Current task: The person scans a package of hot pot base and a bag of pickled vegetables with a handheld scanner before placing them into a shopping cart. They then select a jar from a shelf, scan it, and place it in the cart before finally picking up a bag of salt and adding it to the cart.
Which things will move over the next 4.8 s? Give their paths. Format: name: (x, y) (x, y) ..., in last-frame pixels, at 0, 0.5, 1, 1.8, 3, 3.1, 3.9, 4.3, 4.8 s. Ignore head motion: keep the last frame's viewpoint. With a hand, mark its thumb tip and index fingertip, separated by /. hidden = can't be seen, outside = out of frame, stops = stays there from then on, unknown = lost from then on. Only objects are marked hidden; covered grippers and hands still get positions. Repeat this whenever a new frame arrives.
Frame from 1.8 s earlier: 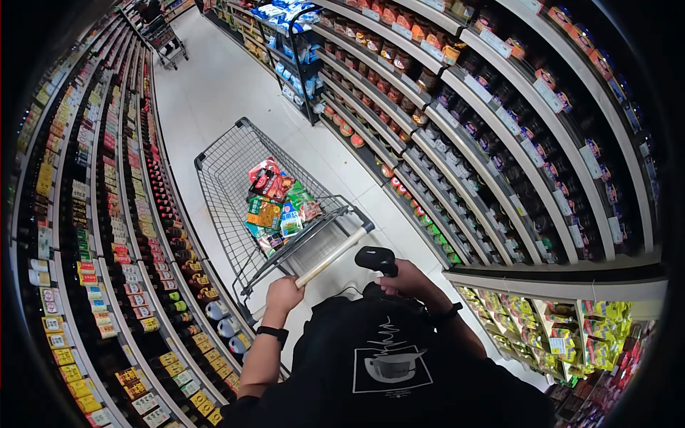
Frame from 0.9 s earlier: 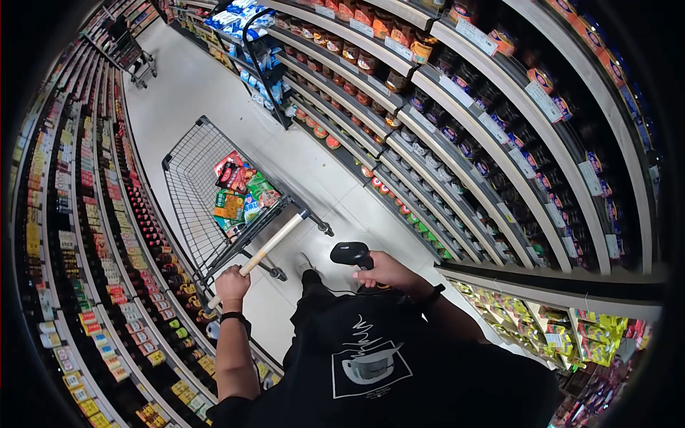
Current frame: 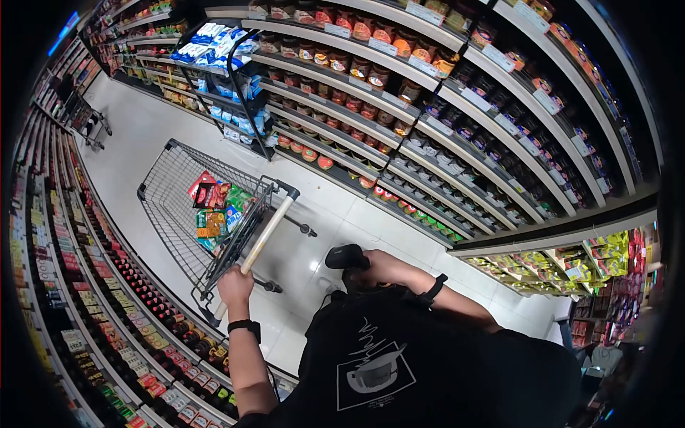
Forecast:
wire shopping cart: (212, 216) (202, 210) (193, 207) (179, 195) (150, 169) (147, 166) (144, 159) stops
black handheld barcode scanner: (347, 258) (315, 229) (293, 173) (239, 171) (193, 129) (195, 119) (203, 94) (192, 100) (181, 106)
left hand: (246, 272)/(240, 274) (229, 257)/(223, 263) (217, 251)/(211, 255) (184, 229)/(180, 232) (166, 165)/(162, 159) (171, 152)/(167, 154) (164, 139)/(155, 148) (168, 120)/(164, 127) (166, 123)/(164, 126)
right hand: (354, 279)/(353, 271) (324, 246)/(322, 241) (300, 189)/(302, 189) (241, 182)/(245, 180) (192, 138)/(197, 138) (194, 127)/(199, 129) (198, 102)/(203, 104) (185, 109)/(192, 109) (174, 115)/(180, 116)

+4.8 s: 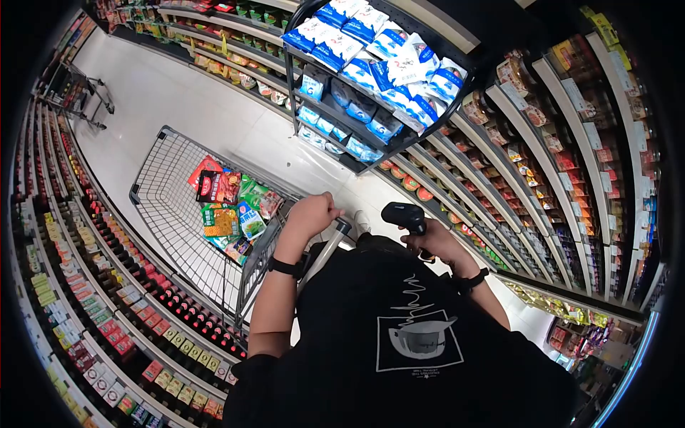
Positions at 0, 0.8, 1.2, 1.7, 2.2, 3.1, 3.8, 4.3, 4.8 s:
black handheld barcode scanner: (405, 216) (444, 214) (471, 226) (466, 225) (467, 224) (464, 214) (402, 199) (380, 221) (378, 227)
blue and white salt bag: hidden hidden hidden hidden hidden (362, 150) (217, 224) (227, 216) (227, 216)
left hand: (342, 213)/(327, 210) (366, 142)/(358, 136) (363, 115)/(350, 107) (363, 114)/(357, 111) (362, 107)/(357, 108) (361, 130)/(356, 126) (202, 221)/(209, 220) (208, 210)/(204, 217) (218, 234)/(223, 235)
right hand: (405, 240)/(405, 234) (440, 235)/(438, 228) (461, 240)/(461, 233) (457, 238)/(456, 233) (457, 239)/(456, 234) (457, 234)/(455, 226) (402, 223)/(400, 214) (378, 246)/(379, 234) (379, 252)/(378, 242)

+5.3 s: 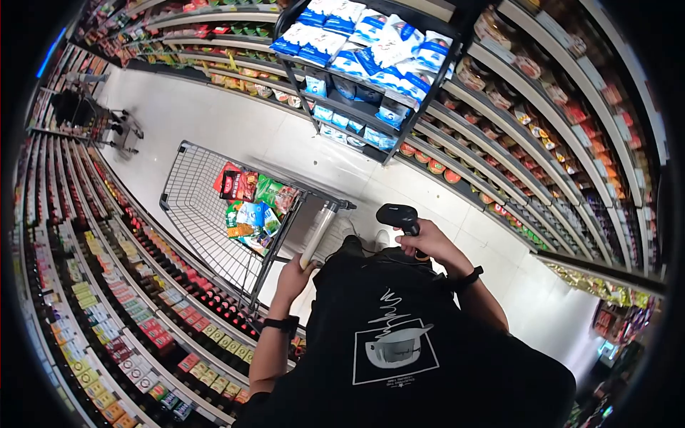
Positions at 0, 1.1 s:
wire shopping cart: (242, 212) (256, 221)
left hand: (317, 263)/(305, 259) (325, 285)/(318, 285)

